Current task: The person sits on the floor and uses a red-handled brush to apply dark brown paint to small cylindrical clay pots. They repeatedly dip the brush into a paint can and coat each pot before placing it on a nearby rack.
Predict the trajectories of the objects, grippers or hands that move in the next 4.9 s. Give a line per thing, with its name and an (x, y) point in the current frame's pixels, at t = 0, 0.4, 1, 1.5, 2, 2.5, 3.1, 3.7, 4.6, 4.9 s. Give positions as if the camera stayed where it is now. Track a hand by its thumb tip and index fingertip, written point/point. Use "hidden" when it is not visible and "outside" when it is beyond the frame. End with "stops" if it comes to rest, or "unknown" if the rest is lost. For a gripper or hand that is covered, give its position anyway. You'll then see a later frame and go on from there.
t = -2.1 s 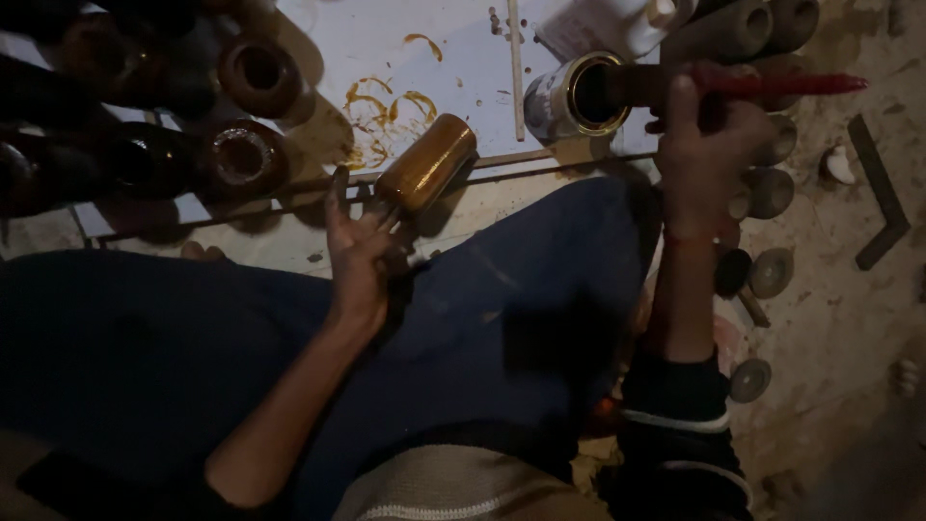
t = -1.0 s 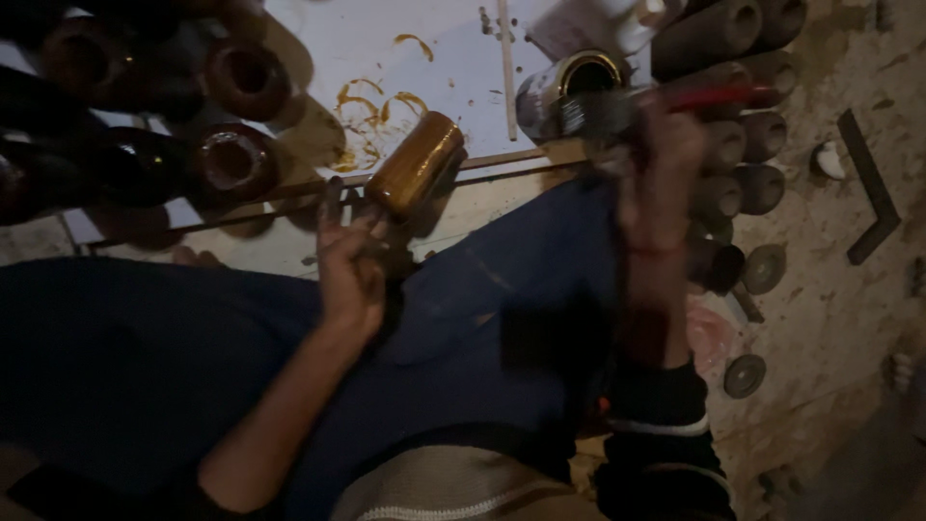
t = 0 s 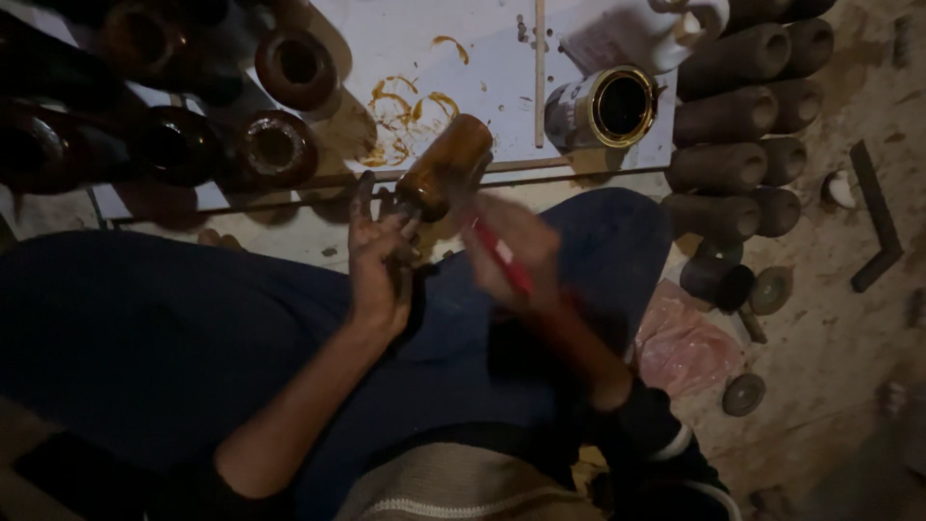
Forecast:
red-handled paintbrush: (485, 236) (475, 272) (546, 235) (552, 138) (476, 226) (490, 233) (543, 193) (502, 205) (496, 196) (528, 207)
glossy brown painted clay pot: (444, 165) (445, 165) (445, 166) (434, 171) (444, 171) (446, 171) (446, 169) (439, 163) (422, 152) (428, 153)
left hand: (402, 240)/(369, 171) (399, 231)/(367, 172) (404, 233)/(361, 171) (398, 241)/(353, 178) (408, 239)/(359, 173) (437, 241)/(374, 165) (432, 258)/(379, 165) (397, 237)/(360, 164) (359, 227)/(365, 205) (368, 227)/(368, 180)
right hand: (462, 214)/(466, 203) (466, 244)/(464, 237) (518, 243)/(517, 228) (526, 145)/(530, 129) (465, 214)/(468, 197) (467, 230)/(472, 209) (510, 190)/(514, 173) (486, 191)/(488, 171) (476, 194)/(479, 174) (499, 199)/(500, 185)

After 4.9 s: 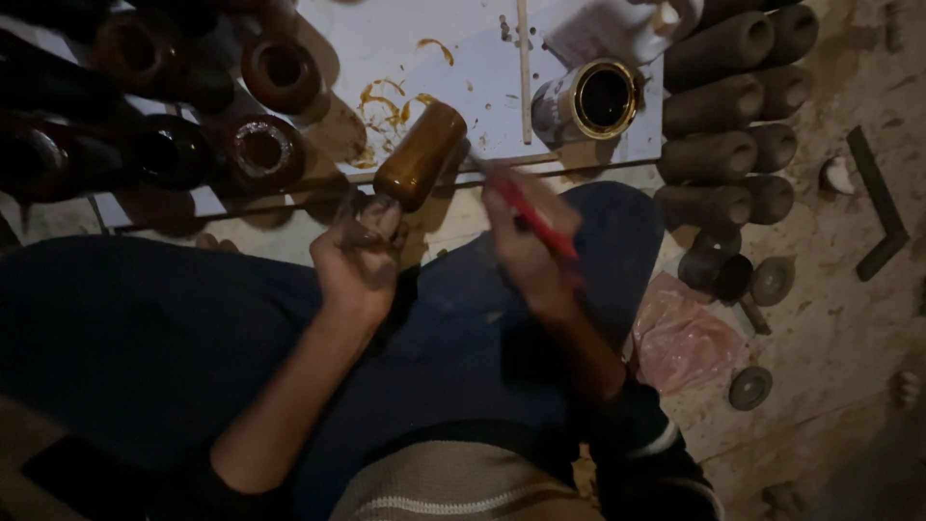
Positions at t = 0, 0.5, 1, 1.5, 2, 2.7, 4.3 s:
red-handled paintbrush: (518, 203) (530, 153) (527, 145) (485, 153) (484, 225) (532, 225) (545, 188)
glossy brown painted clay pot: (421, 155) (430, 160) (442, 171) (440, 171) (429, 163) (419, 158) outside
left hand: (364, 229)/(363, 184) (427, 228)/(352, 162) (429, 262)/(383, 166) (430, 261)/(381, 166) (363, 221)/(365, 180) (354, 210)/(360, 198) outside
right hand: (489, 195)/(490, 182) (501, 155)/(506, 139) (500, 149)/(501, 137) (473, 152)/(482, 134) (465, 218)/(466, 202) (510, 220)/(510, 207) (532, 172)/(530, 157)

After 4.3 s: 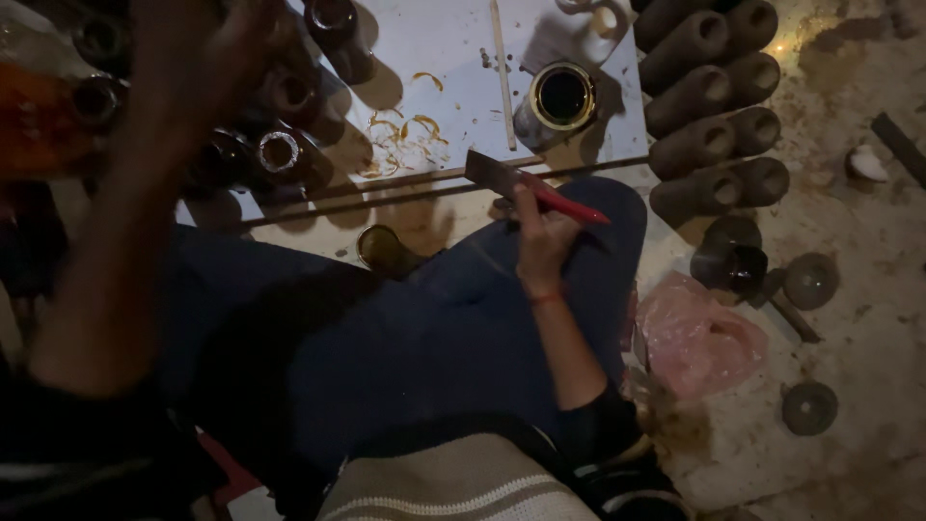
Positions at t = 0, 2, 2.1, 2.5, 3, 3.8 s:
red-handled paintbrush: (535, 190) (512, 195) (516, 191) (527, 192) (539, 182) (546, 179)
unpainted clay pot: hidden hidden outside (357, 210) (403, 231) (408, 229)
right hand: (521, 175)/(520, 164) (497, 180)/(489, 207) (504, 181)/(494, 207) (518, 183)/(506, 204) (538, 172)/(525, 195) (545, 170)/(537, 198)

